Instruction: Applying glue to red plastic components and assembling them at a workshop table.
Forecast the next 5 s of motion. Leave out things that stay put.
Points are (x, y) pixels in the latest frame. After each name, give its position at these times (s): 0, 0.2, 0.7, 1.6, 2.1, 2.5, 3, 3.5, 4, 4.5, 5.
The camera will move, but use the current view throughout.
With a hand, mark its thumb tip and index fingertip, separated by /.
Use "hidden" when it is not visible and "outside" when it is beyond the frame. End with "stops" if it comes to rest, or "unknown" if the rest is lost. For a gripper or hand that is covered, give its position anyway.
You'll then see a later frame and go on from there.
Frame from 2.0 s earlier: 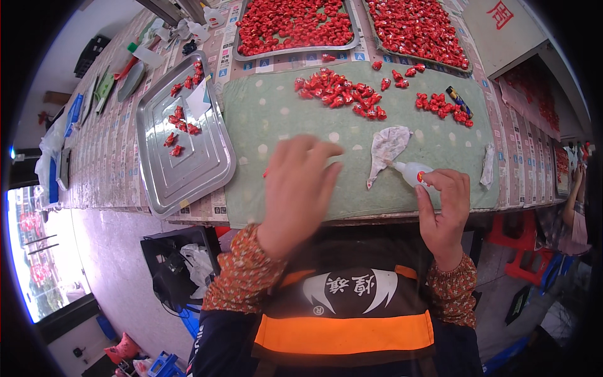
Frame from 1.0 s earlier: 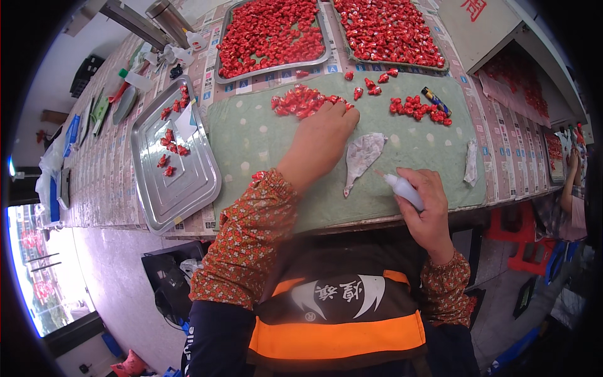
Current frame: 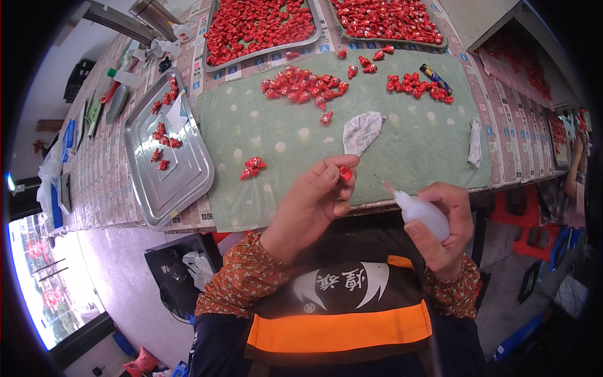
translucent glue bottle: (423, 216) (407, 230) (389, 232) (387, 227) (389, 227) (389, 227) (387, 230) (386, 231) (402, 170) (398, 167) (398, 167)
red plastic cone piece: (346, 174) (342, 184) (337, 192) (342, 196) (344, 197) (342, 195) (339, 194) (339, 195) (337, 193) (339, 191) (343, 190)
left hand: (332, 167)/(353, 162) (328, 180)/(348, 174) (323, 187)/(340, 188) (330, 192)/(345, 194) (332, 191)/(344, 196) (332, 191)/(340, 194) (329, 191)/(338, 184) (327, 192)/(337, 186) (324, 186)/(335, 191) (327, 182)/(337, 189) (331, 185)/(341, 188)
right hand: (413, 223)/(429, 189) (389, 236)/(403, 209) (375, 236)/(384, 217) (373, 230)/(381, 212) (375, 228)/(384, 213) (375, 229)/(384, 212) (373, 232)/(382, 215) (372, 233)/(382, 216) (395, 170)/(404, 158) (430, 122)/(433, 115) (420, 103)/(423, 97)

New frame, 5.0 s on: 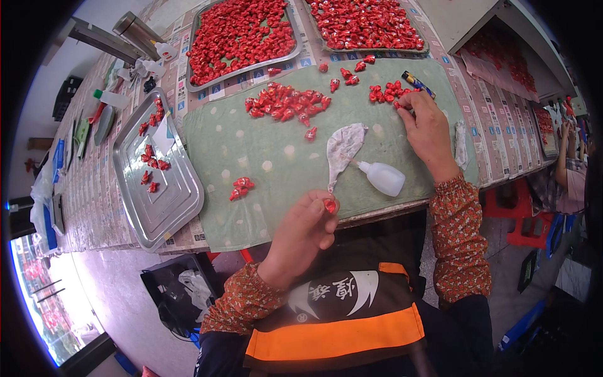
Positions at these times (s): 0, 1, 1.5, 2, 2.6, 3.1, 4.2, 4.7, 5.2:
red plastic cone piece: (330, 205) (337, 218) (342, 219) (343, 228) (343, 228) (344, 229) (343, 229) (254, 201) (253, 200)
small red plastic cap: (397, 105) (341, 219) (349, 218) (349, 227) (349, 227) (349, 228) (350, 228) (264, 202) (262, 199)
left hand: (318, 200)/(328, 202) (328, 215)/(333, 214) (334, 219)/(337, 214) (335, 227)/(339, 220) (338, 231)/(340, 222) (338, 233)/(340, 225) (338, 231)/(342, 219) (260, 204)/(255, 198) (295, 153)/(304, 140)
right hand: (402, 110)/(406, 103) (352, 226)/(354, 220) (355, 226)/(358, 218) (355, 227)/(361, 223) (354, 224)/(361, 224) (356, 226)/(363, 224) (354, 236)/(361, 226) (358, 217)/(357, 210) (384, 186)/(381, 167)

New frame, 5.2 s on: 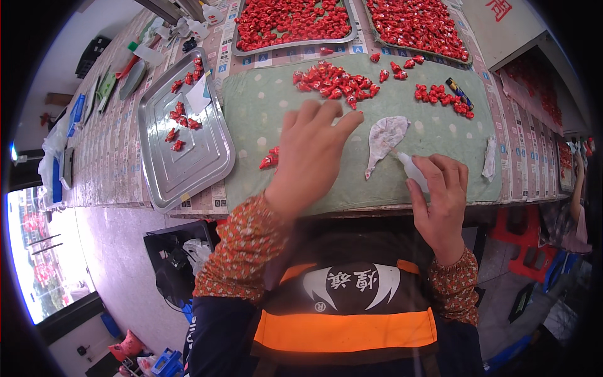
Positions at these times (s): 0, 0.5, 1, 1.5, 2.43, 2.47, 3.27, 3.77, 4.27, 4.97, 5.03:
translucent glue bottle: (416, 173) (422, 171) (432, 214) (413, 239) (408, 235) (408, 235) (409, 236) (407, 239) (413, 233) (419, 167) (421, 169)
red plastic cone piece: (360, 119) (361, 121) (364, 169) (365, 193) (368, 198) (368, 198) (367, 196) (364, 194) stops
left hand: (341, 133)/(352, 121) (360, 128)/(360, 120) (353, 164)/(366, 166) (352, 187)/(368, 190) (354, 193)/(369, 198) (355, 193)/(369, 198) (355, 191)/(362, 194) (354, 193)/(361, 185) (350, 192)/(359, 187) (351, 187)/(360, 187) (352, 187)/(361, 187)
right hand: (420, 182)/(422, 162) (420, 179)/(421, 149) (421, 220)/(437, 193) (395, 243)/(411, 223) (395, 237)/(407, 221) (396, 237)/(408, 221) (398, 237)/(409, 223) (394, 242)/(407, 224) (397, 237)/(412, 218) (429, 155)/(434, 146) (439, 145)/(443, 138)

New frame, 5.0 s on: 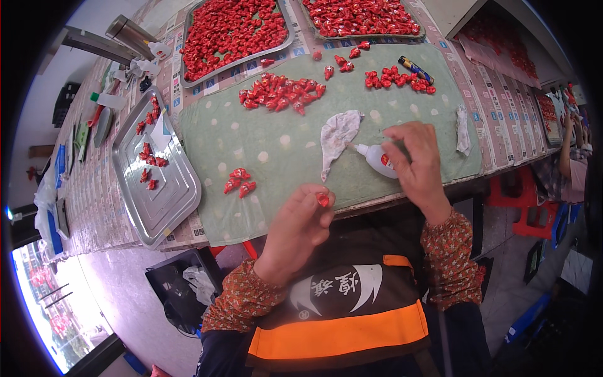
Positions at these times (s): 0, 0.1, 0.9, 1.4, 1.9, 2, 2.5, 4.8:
red plastic cone piece: (322, 199) (324, 199) (324, 195) (326, 197) (326, 194) (326, 195) (334, 203) (345, 228)
small red plastic cap: hidden hidden hidden (389, 99) (387, 106) (377, 131) (340, 204) (350, 228)
left hand: (310, 196)/(321, 193) (311, 196)/(322, 192) (312, 191)/(323, 188) (314, 191)/(326, 189) (316, 192)/(327, 190) (317, 194)/(326, 191) (326, 204)/(329, 196) (340, 233)/(337, 225)
right hand: (391, 144)/(394, 133) (400, 131)/(403, 122) (397, 97)/(391, 89) (403, 103)/(398, 94) (400, 113)/(403, 108) (391, 140)/(394, 133) (355, 211)/(356, 201) unknown

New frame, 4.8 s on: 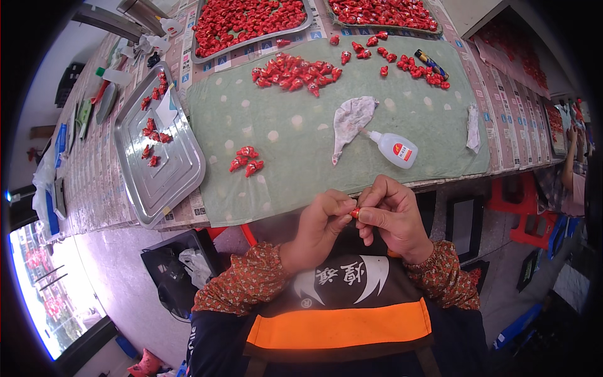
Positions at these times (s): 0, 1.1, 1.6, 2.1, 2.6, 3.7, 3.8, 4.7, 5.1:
translucent glue bottle: (397, 149) (397, 149) (397, 149) (388, 143) (415, 165) (387, 217) stops
red plastic cone piece: (353, 214) (227, 143) (230, 141) stops
small red plastic cap: (358, 214) (237, 142) (240, 142) stops
red plastic cone piece: hidden hidden hidden hidden (318, 142) (332, 184) stops
left hand: (347, 219)/(345, 210) (232, 145)/(229, 141) (287, 111)/(280, 103) (319, 96)/(306, 88) (314, 140)/(329, 131) (321, 183)/(333, 178) (322, 183)/(334, 178) (325, 183)/(336, 183) (325, 183)/(337, 183)

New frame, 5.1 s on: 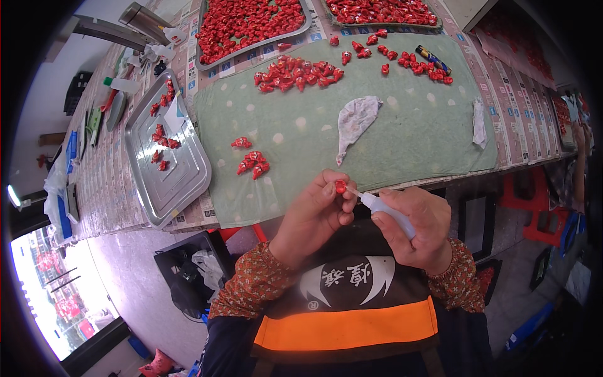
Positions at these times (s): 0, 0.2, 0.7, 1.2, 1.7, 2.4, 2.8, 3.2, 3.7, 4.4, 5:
translucent glue bottle: (389, 213) (389, 213) (389, 214) (389, 216) (390, 215) (388, 147) (394, 144) stops
red plastic cone piece: (340, 187) (341, 187) (339, 186) (336, 183) (336, 185) (329, 179) (336, 177) (336, 178) (341, 175) (346, 192) (353, 202)
small red plastic cap: (385, 69) (385, 69) (385, 69) (385, 69) (385, 69) (385, 69) (385, 69) (384, 76) (355, 168) (351, 193) (359, 201)
left hand: (329, 184)/(341, 183) (330, 185)/(342, 183) (329, 185)/(337, 179) (328, 187)/(330, 176) (330, 190)/(330, 178) (318, 177)/(326, 170) (330, 177)/(332, 170) (325, 175)/(334, 171) (331, 176)/(339, 168) (342, 198)/(340, 187) (345, 205)/(345, 193)
right hand: (379, 215)/(386, 197) (378, 216)/(386, 196) (380, 216)/(389, 197) (379, 218)/(388, 198) (379, 217)/(386, 199) (386, 143)/(394, 132) (411, 81)/(406, 75) (392, 80)/(391, 74) (371, 176)/(372, 165) (361, 200)/(363, 193) (366, 202)/(368, 193)

